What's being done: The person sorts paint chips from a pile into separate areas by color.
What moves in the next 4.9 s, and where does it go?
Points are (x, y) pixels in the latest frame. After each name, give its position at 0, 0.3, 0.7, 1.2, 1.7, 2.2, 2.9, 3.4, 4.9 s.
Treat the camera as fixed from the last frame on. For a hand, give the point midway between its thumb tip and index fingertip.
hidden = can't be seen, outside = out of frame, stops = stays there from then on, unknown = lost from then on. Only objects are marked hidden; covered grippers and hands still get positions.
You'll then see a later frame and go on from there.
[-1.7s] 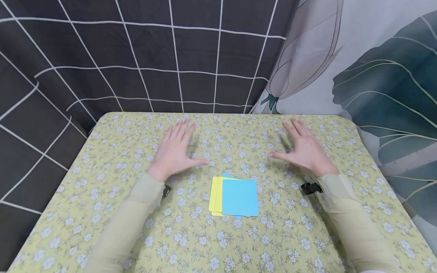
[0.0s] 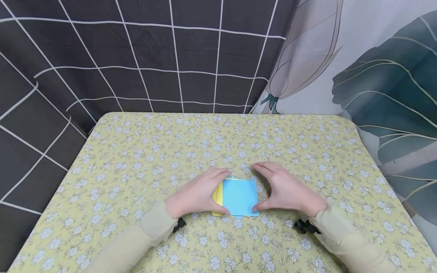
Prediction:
blue square paint chip: (240, 197) (240, 197) (241, 197) (229, 181) (207, 157) (189, 142) stops
left hand: (234, 193) (233, 198) (233, 198) (221, 180) (202, 158) (184, 142) (183, 141) (186, 140) (207, 155)
right hand: (256, 188) (252, 198) (252, 199) (241, 182) (219, 157) (201, 142) (199, 141) (200, 140) (223, 147)

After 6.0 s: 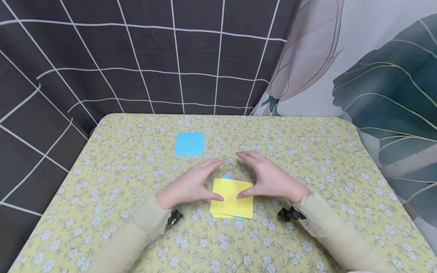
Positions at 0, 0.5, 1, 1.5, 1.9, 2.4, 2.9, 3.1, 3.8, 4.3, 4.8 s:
yellow square paint chip: (235, 198) (235, 198) (235, 198) (236, 199) (237, 197) (239, 190) (241, 176) (242, 168) (241, 143) stops
left hand: (226, 180) (229, 188) (231, 197) (231, 200) (231, 197) (232, 190) (235, 176) (236, 167) (236, 143) stops
right hand: (240, 175) (244, 184) (246, 196) (247, 203) (248, 202) (249, 193) (251, 179) (252, 169) (251, 144) stops

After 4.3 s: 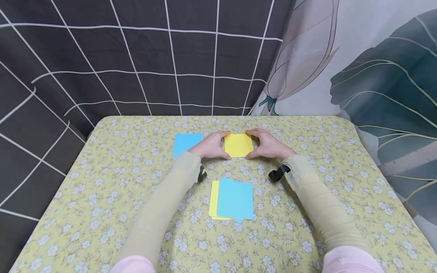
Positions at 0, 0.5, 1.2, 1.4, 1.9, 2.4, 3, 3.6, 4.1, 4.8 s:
left hand: (234, 145) (234, 145) (232, 144) (232, 145) (232, 154) (233, 162) (227, 173) (229, 188) (230, 198) (231, 199)
right hand: (248, 144) (247, 144) (249, 146) (249, 147) (250, 154) (249, 163) (250, 174) (249, 186) (247, 195) (247, 202)

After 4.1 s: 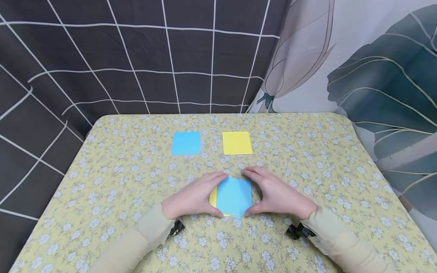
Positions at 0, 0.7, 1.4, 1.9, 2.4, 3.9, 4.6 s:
blue square paint chip: (234, 197) (234, 197) (234, 192) (230, 187) (223, 178) (193, 145) (186, 142)
left hand: (229, 195) (229, 196) (229, 193) (225, 187) (217, 178) (187, 144) (180, 141)
right hand: (246, 192) (246, 198) (246, 194) (243, 189) (235, 179) (204, 144) (196, 140)

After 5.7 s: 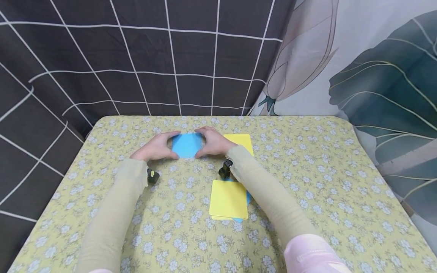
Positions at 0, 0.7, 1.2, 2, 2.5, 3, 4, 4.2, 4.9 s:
left hand: (181, 144) (188, 145) (196, 151) (207, 160) (213, 171) (219, 181) (223, 197) stops
right hand: (196, 143) (203, 142) (210, 141) (224, 151) (228, 163) (234, 175) (240, 197) (240, 200) (240, 201)

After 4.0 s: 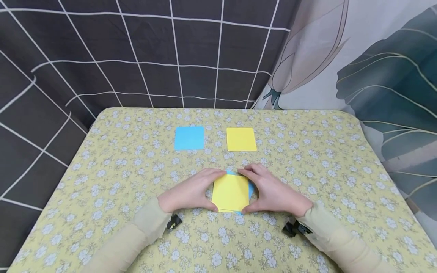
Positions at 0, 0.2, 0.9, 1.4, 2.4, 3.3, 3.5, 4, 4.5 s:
yellow square paint chip: (231, 192) (231, 192) (231, 192) (231, 188) (237, 167) (242, 133) (243, 130) (242, 136) (242, 139)
left hand: (226, 192) (226, 192) (226, 192) (226, 188) (232, 166) (237, 133) (238, 129) (240, 135) (239, 138)
right hand: (242, 191) (242, 195) (242, 196) (243, 191) (246, 168) (251, 134) (251, 130) (250, 136) (249, 138)

